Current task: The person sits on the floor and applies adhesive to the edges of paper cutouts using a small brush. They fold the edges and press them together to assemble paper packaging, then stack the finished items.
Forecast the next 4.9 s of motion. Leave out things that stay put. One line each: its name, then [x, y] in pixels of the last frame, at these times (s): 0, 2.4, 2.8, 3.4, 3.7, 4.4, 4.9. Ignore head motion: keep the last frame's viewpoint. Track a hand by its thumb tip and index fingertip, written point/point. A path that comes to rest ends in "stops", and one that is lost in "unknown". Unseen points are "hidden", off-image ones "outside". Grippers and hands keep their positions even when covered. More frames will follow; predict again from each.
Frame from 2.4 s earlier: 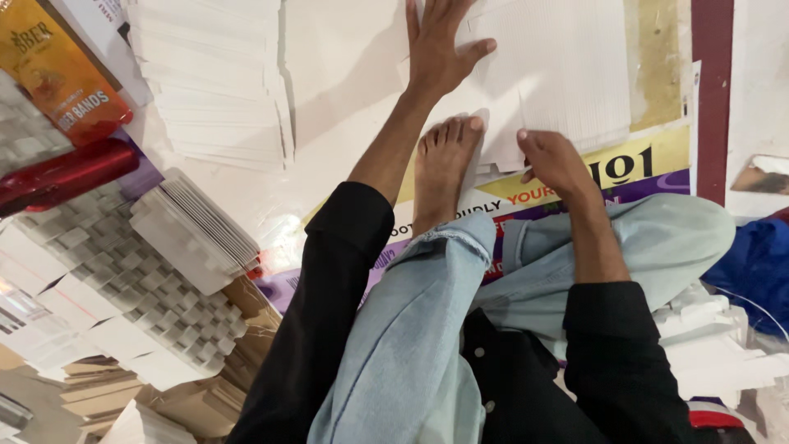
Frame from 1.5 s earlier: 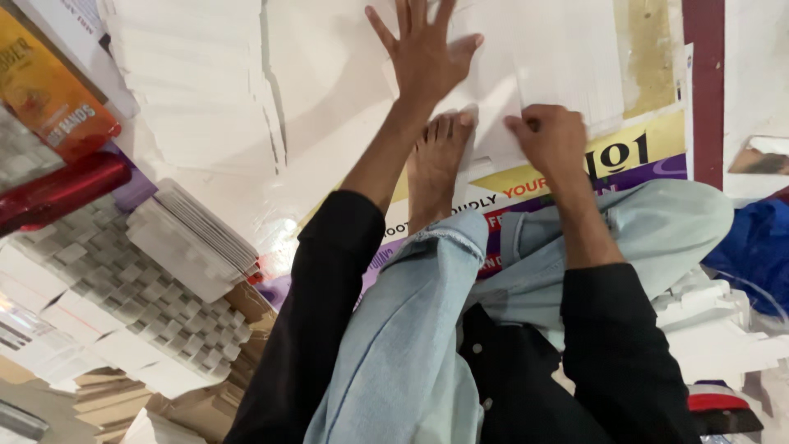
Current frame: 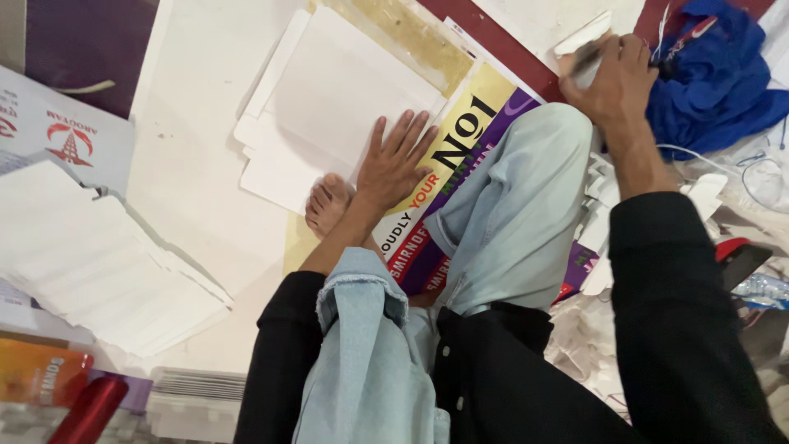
small orange glue spreader card: [583, 47] hidden hidden [289, 120] [303, 131] [310, 133] [282, 140]
left hand: [433, 169]/[434, 126] [430, 166]/[435, 124] [442, 178]/[440, 122] [455, 171]/[445, 119] [461, 177]/[459, 116] [461, 175]/[460, 119] [464, 184]/[469, 127]
right hand: [572, 83]/[608, 46] outside unknown

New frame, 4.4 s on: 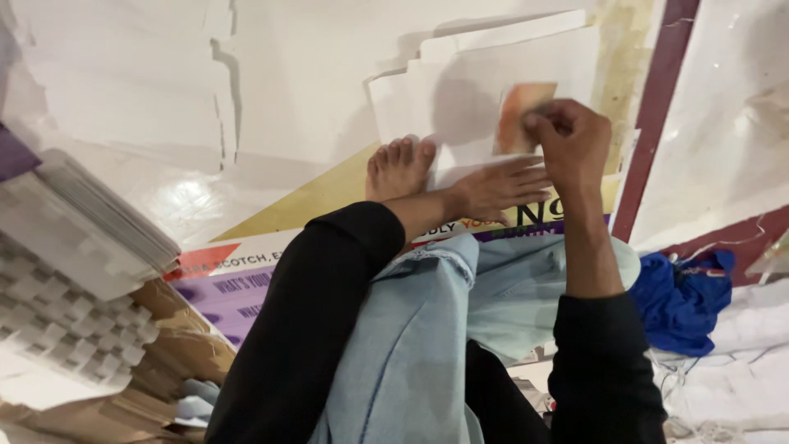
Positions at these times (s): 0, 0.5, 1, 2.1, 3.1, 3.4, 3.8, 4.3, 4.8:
small orange glue spreader card: [524, 117] [506, 99] [516, 100] [516, 88] [572, 73] [485, 94] [624, 69] [569, 80] [483, 101]
right hand: [537, 113]/[539, 110] [509, 98]/[516, 95] [521, 93]/[531, 92] [521, 84]/[532, 84] [573, 85]/[588, 77] [501, 102]/[505, 91] [630, 74]/[638, 62] [555, 97]/[564, 93] [508, 100]/[514, 91]

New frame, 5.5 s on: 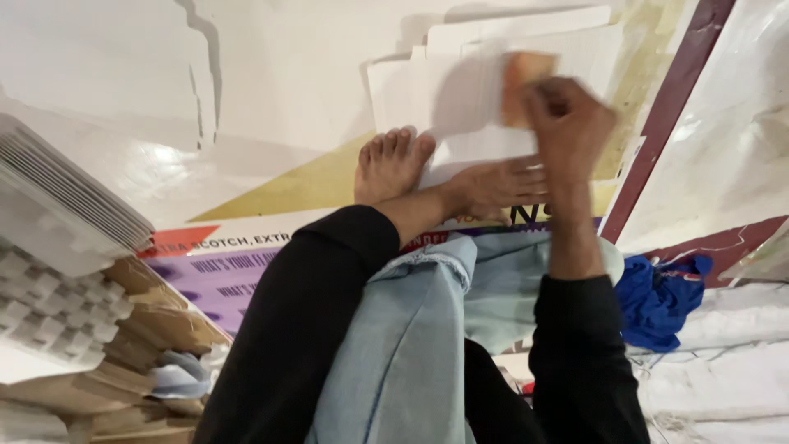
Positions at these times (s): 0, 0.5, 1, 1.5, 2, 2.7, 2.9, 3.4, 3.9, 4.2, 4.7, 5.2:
small orange glue spreader card: [526, 86] [682, 72] [763, 185] [764, 168] [545, 139] [521, 127] [490, 128] [530, 125] [622, 138] [617, 133] [507, 116] [558, 127]
left hand: [510, 227]/[553, 195] [505, 226]/[560, 194] [490, 231]/[540, 212] [489, 234]/[537, 214] [494, 231]/[543, 206] [497, 230]/[531, 205] [505, 225]/[528, 203] [497, 235]/[539, 210] stops
right hand: [532, 93]/[541, 84] [684, 91]/[692, 84] [766, 190]/[757, 197] [770, 171]/[765, 182] [559, 146]/[558, 140] [521, 133]/[527, 131] [504, 137]/[510, 134] [532, 126]/[542, 127] [626, 139]/[625, 138] [595, 141]/[604, 142] [518, 125]/[525, 120] [576, 141]/[582, 133]

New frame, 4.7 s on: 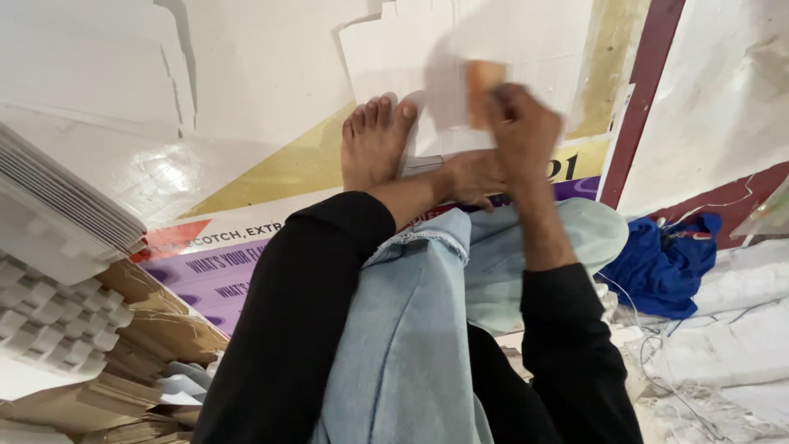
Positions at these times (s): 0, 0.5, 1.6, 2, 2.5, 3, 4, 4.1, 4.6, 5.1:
small orange glue spreader card: [485, 91] [538, 97] [543, 143] [526, 137] [472, 119] [578, 105] [668, 189] stops
left hand: [495, 215]/[533, 181] [492, 217]/[534, 187] [503, 182]/[524, 187] [478, 198]/[501, 192] [481, 210]/[509, 189] [480, 211]/[516, 190] stops
right hand: [496, 99]/[503, 93] [557, 109]/[563, 100] [543, 148]/[550, 144] [528, 144]/[531, 144] [482, 124]/[492, 119] [580, 109]/[592, 106] [680, 206]/[685, 202] [666, 213]/[675, 191] [607, 202]/[626, 148] [560, 178]/[549, 136]

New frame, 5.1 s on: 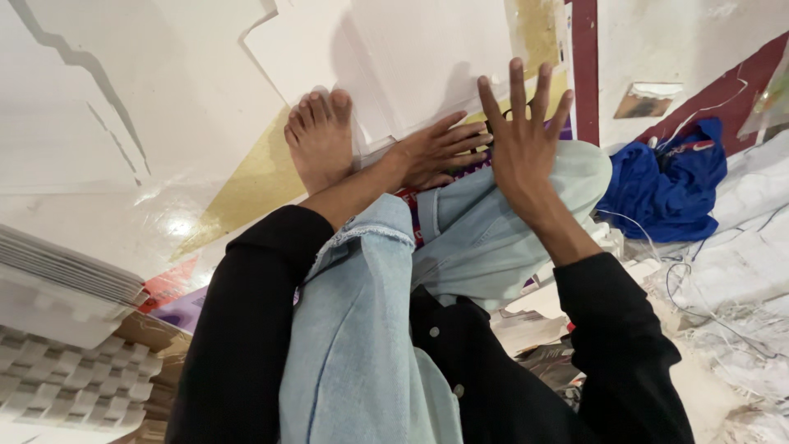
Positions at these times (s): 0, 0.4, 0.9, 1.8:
left hand: [452, 182]/[485, 151] [453, 183]/[485, 151] [458, 183]/[492, 155] [464, 172]/[480, 152]
right hand: [518, 122]/[489, 83] [536, 116]/[512, 72] [477, 87]/[421, 50] [438, 26]/[361, 4]

